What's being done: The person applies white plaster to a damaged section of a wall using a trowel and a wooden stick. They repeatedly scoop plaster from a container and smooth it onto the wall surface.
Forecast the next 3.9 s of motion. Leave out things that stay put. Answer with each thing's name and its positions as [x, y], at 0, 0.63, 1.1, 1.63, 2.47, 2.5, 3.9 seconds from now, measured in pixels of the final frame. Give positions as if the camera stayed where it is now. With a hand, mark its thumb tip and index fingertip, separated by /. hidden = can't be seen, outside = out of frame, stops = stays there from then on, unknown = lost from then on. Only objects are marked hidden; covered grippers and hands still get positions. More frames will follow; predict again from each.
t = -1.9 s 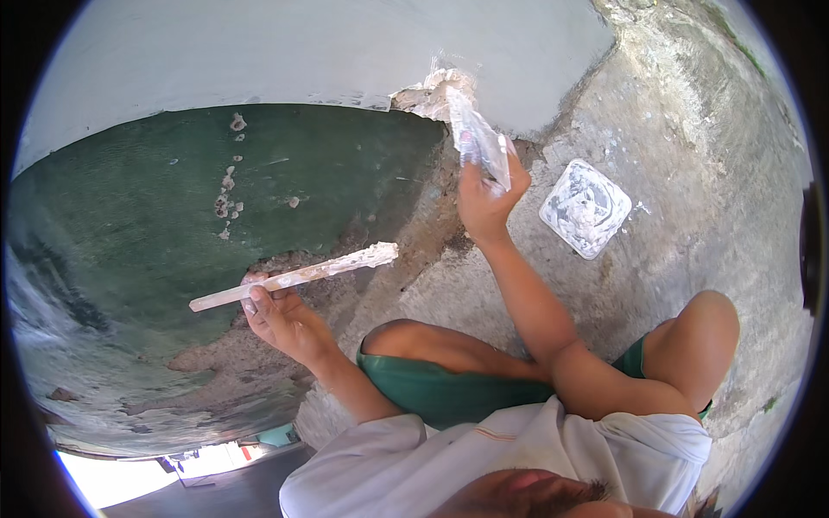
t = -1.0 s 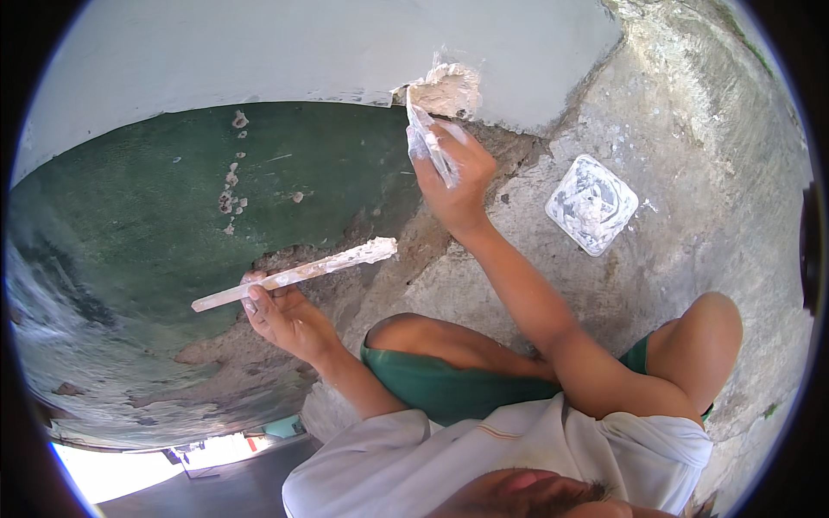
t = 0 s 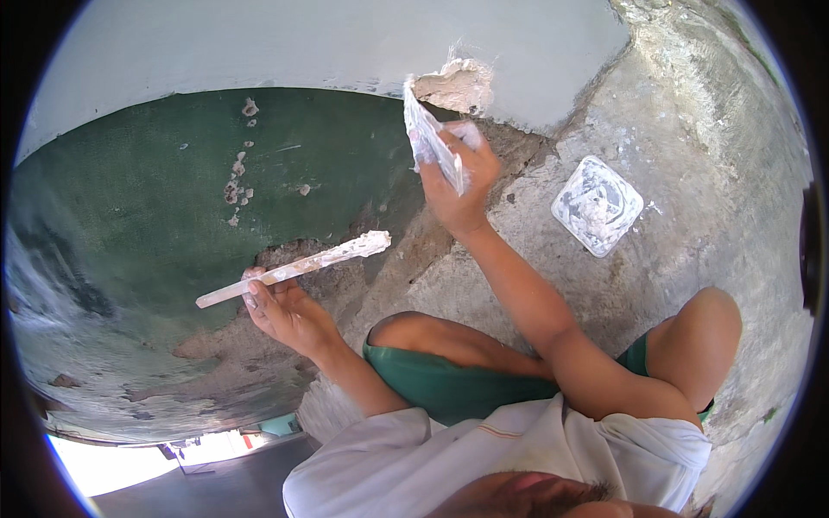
clear plastic plaster scraper: [433, 137] [436, 145] [467, 127] [509, 164] [462, 199] [460, 200] [439, 135]
plaster-coated wooden stick: [295, 269] [288, 270] [289, 271] [292, 239] [295, 268] [294, 271] [282, 275]
left hand: [252, 290]/[256, 269] [251, 290]/[252, 274] [249, 297]/[253, 279] [251, 258]/[262, 248] [258, 283]/[265, 279] [260, 285]/[267, 281] [252, 292]/[252, 290]
right hand: [428, 150]/[427, 131] [440, 151]/[443, 136] [458, 139]/[474, 125] [495, 181]/[506, 159] [442, 213]/[448, 195] [442, 213]/[448, 196] [430, 141]/[437, 126]

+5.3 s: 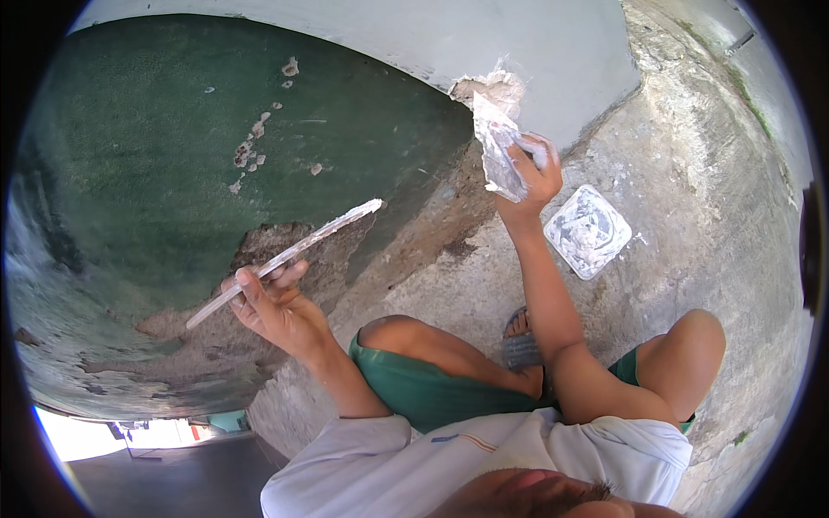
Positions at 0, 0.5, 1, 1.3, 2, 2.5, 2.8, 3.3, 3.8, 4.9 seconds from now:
clear plastic plaster scraper: [500, 148] [472, 141] [487, 143] [476, 140] [559, 103] [551, 82] [553, 113] [572, 97] [518, 132] [526, 113]
right hand: [495, 156]/[502, 140] [468, 151]/[472, 134] [464, 146]/[477, 126] [455, 142]/[470, 127] [546, 111]/[560, 102] [545, 98]/[544, 95] [535, 116]/[538, 114] [552, 113]/[553, 104] [506, 136]/[513, 127] [510, 133]/[517, 115]

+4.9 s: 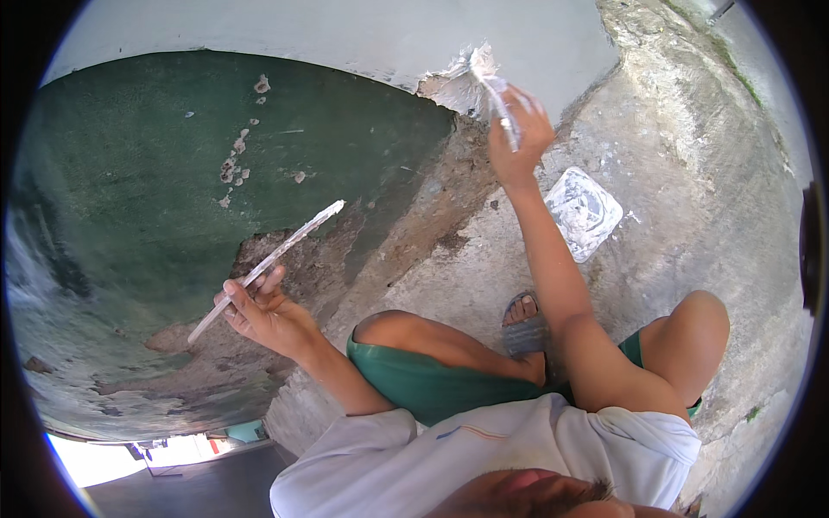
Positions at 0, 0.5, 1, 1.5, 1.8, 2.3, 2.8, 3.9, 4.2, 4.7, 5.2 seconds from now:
clear plastic plaster scraper: [499, 101] [444, 146] [458, 137] [461, 142] [450, 123] [458, 140] [481, 149] [494, 144] [466, 127] [616, 113] [621, 178]
plaster-coated wooden stick: [264, 265] [266, 258] [265, 265] [267, 265] [272, 257] [276, 258] [281, 255] [282, 256] [281, 259] [406, 232] [494, 212]
left hand: [228, 285]/[231, 283] [229, 279]/[232, 278] [229, 285]/[233, 281] [233, 291]/[226, 286] [239, 273]/[242, 268] [248, 281]/[248, 275] [247, 263]/[254, 265] [246, 265]/[256, 268] [249, 267]/[254, 270] [404, 230]/[404, 229] [494, 208]/[495, 206]
right hand: [484, 122]/[489, 105] [453, 158]/[452, 135] [460, 151]/[460, 125] [463, 154]/[467, 134] [444, 137]/[447, 114] [463, 151]/[462, 131] [477, 159]/[482, 136] [472, 150]/[478, 141] [447, 136]/[462, 122] [611, 130]/[612, 127] [626, 190]/[633, 176]

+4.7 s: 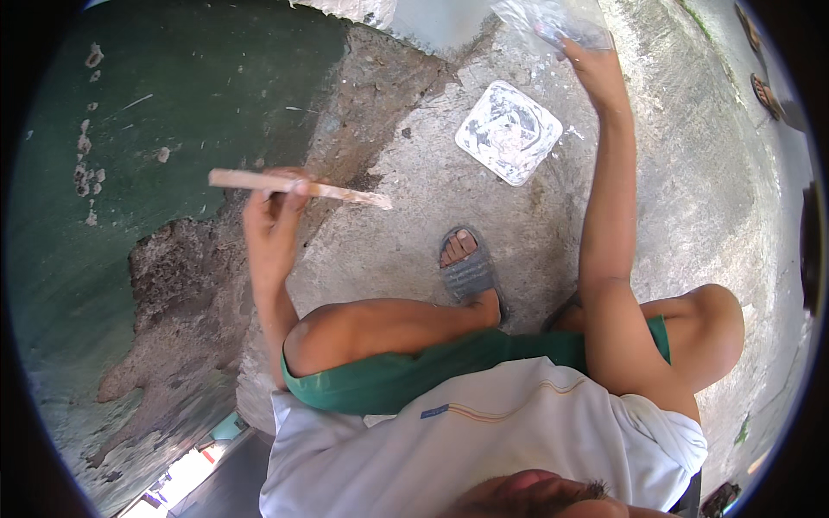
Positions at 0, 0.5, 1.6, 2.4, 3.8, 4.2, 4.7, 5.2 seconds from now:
clear plastic plaster scraper: [557, 19] [553, 92] [516, 110] [519, 103] [551, 102] [539, 100] [526, 102] [507, 27]
plaster-coated wooden stick: [302, 188] [409, 141] [412, 139] [410, 138] [404, 140] [400, 142] [392, 143] [343, 154]
left hand: [299, 186]/[300, 184] [408, 136]/[408, 135] [418, 138]/[416, 139] [420, 138]/[416, 138] [400, 136]/[395, 135] [402, 136]/[403, 133] [399, 139]/[395, 133] [327, 162]/[329, 158]
right hand: [552, 37]/[551, 34] [561, 105]/[568, 91] [522, 105]/[522, 92] [528, 103]/[531, 87] [547, 115]/[553, 101] [536, 116]/[536, 99] [523, 114]/[521, 101] [495, 37]/[497, 18]

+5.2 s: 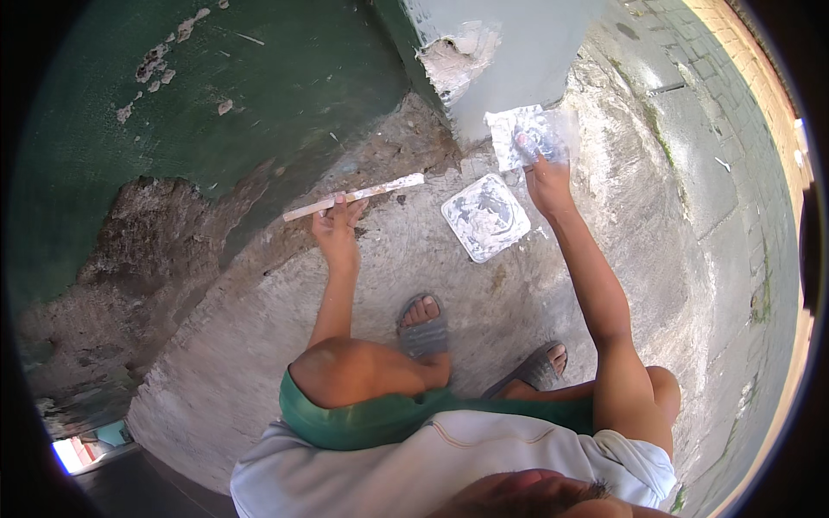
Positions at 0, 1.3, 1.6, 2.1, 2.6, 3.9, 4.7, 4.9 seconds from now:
clear plastic plaster scraper: [527, 137] [447, 113] [455, 112] [485, 108] [473, 106] [496, 114] [442, 112] [467, 97]
right hand: [518, 143]/[521, 128] [458, 119]/[450, 108] [458, 117]/[458, 107] [485, 102]/[495, 85] [473, 96]/[476, 83] [472, 100]/[483, 88] [431, 113]/[443, 101] [460, 93]/[470, 77]

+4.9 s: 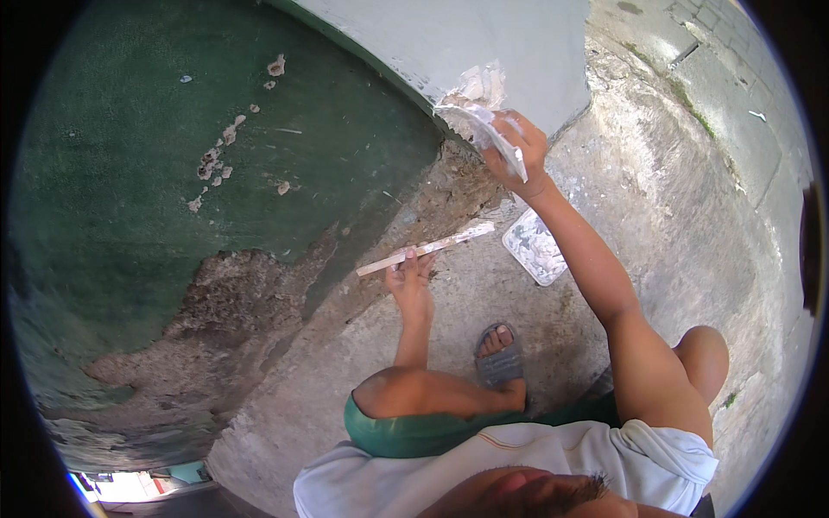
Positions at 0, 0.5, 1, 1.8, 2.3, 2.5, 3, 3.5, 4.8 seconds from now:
clear plastic plaster scraper: [490, 137] [504, 150] [521, 137] [516, 112] [544, 82] [533, 90] [513, 99] [519, 84] [520, 119]
right hand: [483, 134]/[486, 119] [489, 145]/[493, 125] [499, 136]/[498, 123] [509, 116]/[512, 93] [534, 93]/[536, 92] [518, 108]/[521, 105] [508, 103]/[509, 97] [512, 103]/[508, 99] [519, 118]/[521, 113]

